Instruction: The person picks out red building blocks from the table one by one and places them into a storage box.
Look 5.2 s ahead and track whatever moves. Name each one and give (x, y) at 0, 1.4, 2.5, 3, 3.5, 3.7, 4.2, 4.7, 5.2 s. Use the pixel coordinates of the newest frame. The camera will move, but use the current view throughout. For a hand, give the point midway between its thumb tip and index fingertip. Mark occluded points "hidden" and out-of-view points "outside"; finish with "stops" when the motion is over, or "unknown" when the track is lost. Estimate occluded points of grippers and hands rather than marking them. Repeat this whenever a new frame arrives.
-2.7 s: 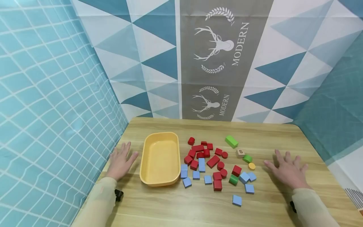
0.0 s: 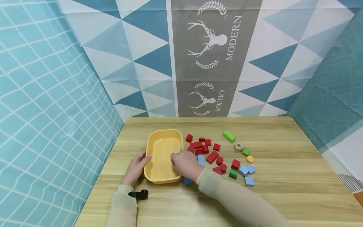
red cube block: (218, 180) (218, 180) (218, 180) (218, 180) (218, 179) (218, 179) (183, 170) (167, 169) (168, 171)
right hand: (170, 166) (226, 162) (182, 164) (216, 177) (215, 183) (215, 185) (178, 175) (162, 174) (163, 174)

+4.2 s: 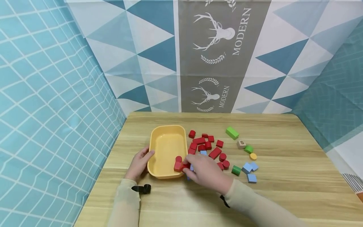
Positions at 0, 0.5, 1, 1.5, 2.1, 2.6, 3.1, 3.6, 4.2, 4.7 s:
red cube block: (185, 166) (171, 164) stops
red cube block: (220, 166) (220, 166) (220, 166) (220, 166) (220, 166) (219, 168) (184, 151) (176, 153) stops
right hand: (181, 171) (165, 169) (166, 169) (172, 164) (214, 163) (216, 171) (181, 156) (179, 156) (213, 152) (223, 170)

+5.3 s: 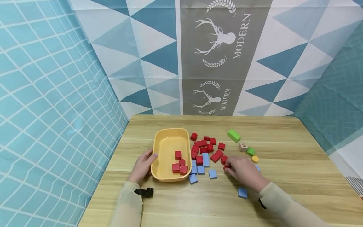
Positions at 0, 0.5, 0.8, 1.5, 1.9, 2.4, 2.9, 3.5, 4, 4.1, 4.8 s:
red cylinder block: (227, 168) (208, 162) (174, 172) stops
red cylinder block: (224, 160) (224, 160) (224, 160) (224, 160) (224, 160) (224, 159) (223, 158) (222, 154) (186, 148) (185, 148) (182, 152)
right hand: (224, 171) (203, 166) (171, 175) (170, 178) (170, 178) (199, 166) (219, 163) (217, 158) (183, 150) (181, 151) (192, 147)

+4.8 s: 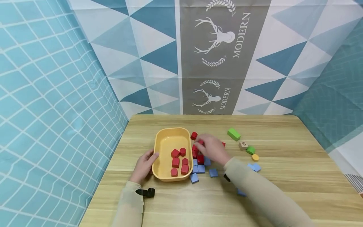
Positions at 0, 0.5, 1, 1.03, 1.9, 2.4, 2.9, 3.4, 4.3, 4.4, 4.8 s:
long red rectangular block: (217, 154) (216, 155) (215, 155) (215, 155) (165, 166) stops
red cylinder block: (210, 147) (210, 147) (210, 147) (210, 147) (210, 147) (210, 147) (210, 147) (207, 145) (200, 142) (192, 144) (180, 156)
right hand: (192, 146) (210, 158) (210, 157) (209, 157) (160, 171) (160, 172) (161, 170) (201, 144) (194, 141) (186, 145) (178, 159)

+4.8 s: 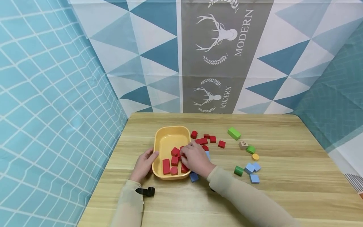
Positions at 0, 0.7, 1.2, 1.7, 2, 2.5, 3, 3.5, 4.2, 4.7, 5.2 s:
flat red square block: (222, 144) (222, 144) (222, 144) (221, 145) (221, 145) (220, 146) (187, 150) (184, 153) stops
right hand: (178, 158) (176, 159) (178, 155) (215, 146) (216, 148) (215, 147) (183, 153) (181, 158) (199, 145) (197, 163) (198, 158)

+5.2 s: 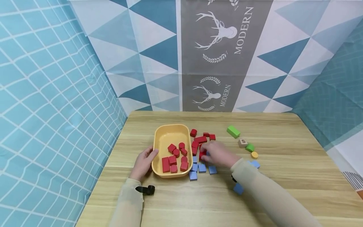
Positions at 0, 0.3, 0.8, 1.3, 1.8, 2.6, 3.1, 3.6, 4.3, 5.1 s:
red cube block: (202, 154) (188, 147) (183, 154) stops
red cube block: (195, 144) (195, 144) (195, 144) (195, 144) (195, 144) (198, 149) (199, 138) (180, 146) (179, 148) (179, 151)
right hand: (198, 156) (186, 149) (179, 155) (180, 150) (192, 147) (191, 153) (192, 140) (177, 149) (174, 153) (175, 151)

